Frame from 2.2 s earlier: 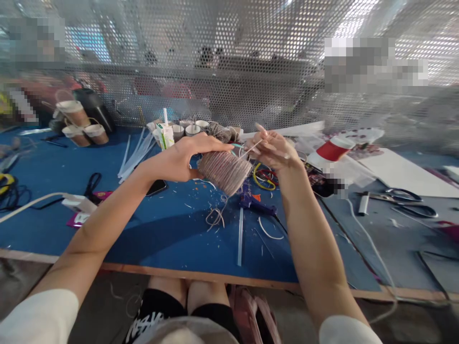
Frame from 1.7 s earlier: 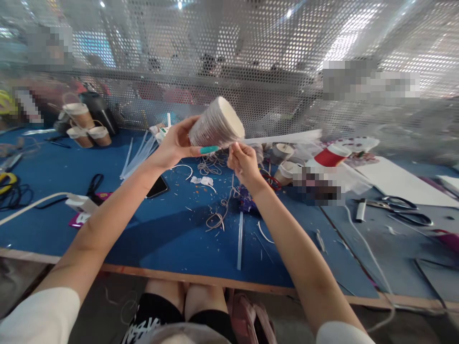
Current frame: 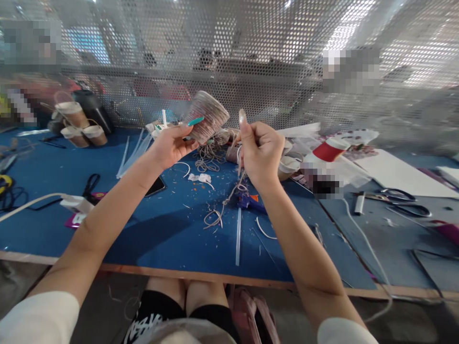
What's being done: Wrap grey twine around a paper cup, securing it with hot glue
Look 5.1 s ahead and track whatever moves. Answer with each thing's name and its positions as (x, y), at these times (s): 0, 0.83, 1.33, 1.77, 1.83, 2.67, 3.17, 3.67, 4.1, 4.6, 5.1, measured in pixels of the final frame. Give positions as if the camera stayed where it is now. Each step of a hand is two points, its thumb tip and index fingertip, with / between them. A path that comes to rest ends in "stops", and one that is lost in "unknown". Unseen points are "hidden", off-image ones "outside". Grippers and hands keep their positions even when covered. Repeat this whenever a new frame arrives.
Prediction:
twine-wrapped paper cup: (206, 118) (214, 132) (214, 137) (216, 145) (216, 146) (219, 160) (225, 168) (234, 184) (239, 177) (221, 130) (201, 114)
loose length of grey twine: (239, 182) (240, 181) (241, 181) (240, 181) (240, 181) (239, 179) (244, 177) (244, 164) (247, 152) (236, 165) (222, 185)
left hand: (193, 127)/(195, 123) (211, 142)/(208, 136) (214, 150)/(208, 143) unknown
right hand: (238, 117)/(240, 144) (225, 130)/(237, 151) (223, 138)/(237, 150) (219, 138)/(236, 158) (219, 138)/(236, 159) (223, 138)/(238, 158) (223, 140)/(239, 159) (234, 134)/(251, 157) (236, 126)/(247, 152) (219, 132)/(227, 150) (216, 133)/(219, 156)

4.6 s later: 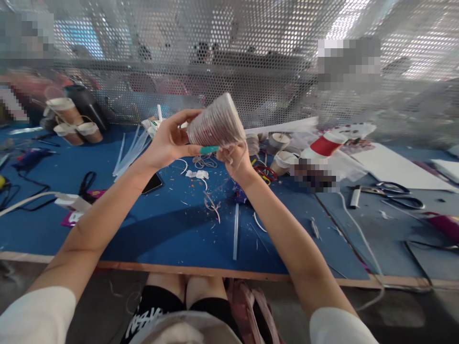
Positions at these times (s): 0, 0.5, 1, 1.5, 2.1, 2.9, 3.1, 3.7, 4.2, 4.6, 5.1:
twine-wrapped paper cup: (217, 124) (197, 108) (195, 114) (206, 129) (213, 142) (220, 158) (222, 162) (226, 168) (211, 123) (198, 119) (203, 126)
loose length of grey twine: (233, 161) (219, 180) (226, 180) (240, 179) (240, 178) (241, 175) (241, 172) (221, 196) (223, 181) (220, 178) (222, 174)
left hand: (215, 148)/(207, 115) (194, 120)/(188, 117) (198, 126)/(187, 116) (205, 147)/(197, 122) (206, 159)/(208, 130) (210, 174)/(219, 148) (209, 177)/(222, 151) (212, 178)/(224, 143) (204, 136)/(196, 118) (189, 128)/(184, 122) (198, 132)/(189, 126)
right hand: (216, 127)/(224, 145) (212, 128)/(216, 151) (216, 122)/(223, 147) (221, 115)/(231, 143) (222, 116)/(232, 142) (223, 116)/(233, 145) (223, 119)/(236, 144) (220, 124)/(233, 146) (213, 133)/(221, 149) (212, 132)/(216, 151) (215, 129)/(219, 150)

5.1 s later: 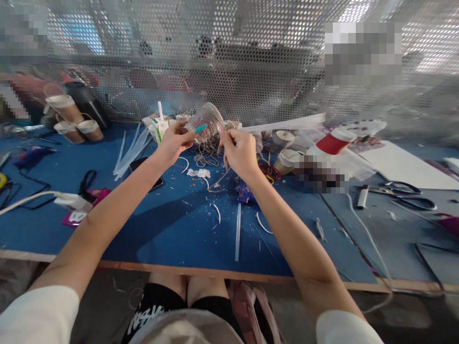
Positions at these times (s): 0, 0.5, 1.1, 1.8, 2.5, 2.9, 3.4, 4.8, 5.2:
twine-wrapped paper cup: (205, 123) (211, 129) (216, 142) (221, 152) (228, 161) (230, 171) (234, 172) (223, 136) (210, 120)
loose length of grey twine: (225, 174) (235, 174) (245, 173) (247, 174) (245, 168) (239, 152) (242, 150) (239, 173) (223, 167)
left hand: (200, 131)/(191, 123) (209, 143)/(202, 125) (211, 157)/(209, 132) (212, 167)/(217, 140) (213, 176)/(226, 148) (214, 183)/(229, 159) (217, 183)/(230, 157) (211, 149)/(210, 133) (196, 128)/(191, 130)
right hand: (218, 127)/(223, 149) (216, 126)/(226, 151) (220, 121)/(233, 146) (221, 121)/(235, 144) (224, 120)/(239, 143) (221, 130)/(237, 148) (222, 127)/(239, 148) (224, 128)/(231, 143) (219, 136)/(219, 151)

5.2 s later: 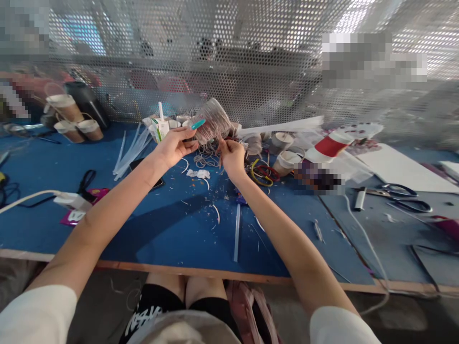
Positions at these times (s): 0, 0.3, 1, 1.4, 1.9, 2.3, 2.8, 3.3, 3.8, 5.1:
twine-wrapped paper cup: (210, 121) (207, 122) (209, 135) (214, 142) (211, 142) (197, 127) (203, 132) (210, 150) (201, 194) (202, 192)
loose length of grey twine: (222, 167) (220, 167) (229, 174) (233, 171) (237, 170) (243, 161) (245, 169) (242, 180) hidden hidden
left hand: (196, 129)/(192, 130) (198, 127)/(193, 128) (216, 164)/(202, 112) (213, 162)/(211, 120) (210, 168)/(209, 120) (200, 154)/(185, 104) (204, 161)/(196, 108) (208, 174)/(219, 127) (193, 201)/(213, 186) (203, 206)/(203, 168)
right hand: (218, 137)/(219, 152) (217, 141)/(220, 154) (220, 146)/(221, 156) (221, 148)/(224, 154) (221, 143)/(226, 156) (225, 121)/(236, 148) (222, 127)/(234, 157) (222, 147)/(238, 165) (200, 190)/(209, 201) (195, 182)/(205, 190)

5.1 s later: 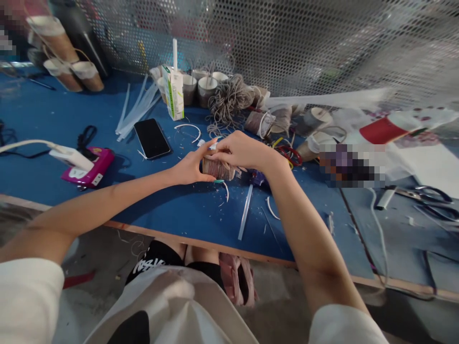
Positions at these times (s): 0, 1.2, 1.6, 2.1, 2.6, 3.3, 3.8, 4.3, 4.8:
left hand: (216, 182)/(222, 139) (216, 182)/(217, 156) (214, 183)/(216, 142) (218, 182)/(220, 151) (215, 181)/(220, 148) (215, 181)/(218, 149) (209, 179)/(219, 154) (221, 176)/(217, 160) (220, 177)/(217, 159)
right hand: (211, 155)/(222, 165) (212, 155)/(224, 162) (211, 154)/(230, 158) (214, 155)/(229, 159) (214, 154)/(235, 158) (214, 153)/(234, 156) (210, 160)/(226, 162) stops

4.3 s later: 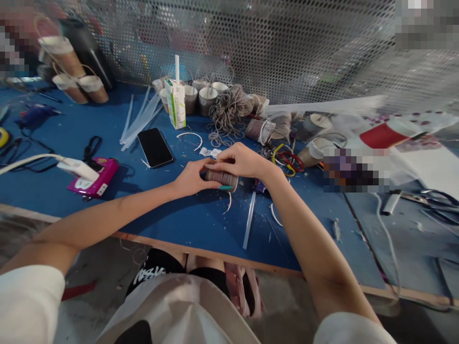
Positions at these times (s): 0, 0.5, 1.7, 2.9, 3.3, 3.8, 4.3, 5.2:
twine-wrapped paper cup: (221, 178) (220, 177) (221, 177) (221, 176) (221, 178) (221, 175) (216, 168) (217, 168)
loose length of grey twine: hidden hidden hidden hidden hidden (263, 161) (261, 165) (251, 173)
blue hot glue gun: (259, 186) (259, 186) (259, 186) (259, 186) (259, 186) (259, 186) (262, 182) (274, 174)
left hand: (223, 185)/(219, 169) (223, 187)/(219, 168) (222, 183)/(222, 168) (226, 183)/(224, 167) (228, 186)/(223, 169) (221, 185)/(224, 161) (215, 179)/(221, 153) (218, 181)/(220, 155)
right hand: (210, 165)/(230, 170) (211, 167)/(229, 172) (215, 166)/(220, 172) (221, 192)/(219, 159) (220, 199)/(218, 159) (278, 144)/(278, 124) (268, 191)/(268, 181) (248, 180)/(255, 187)

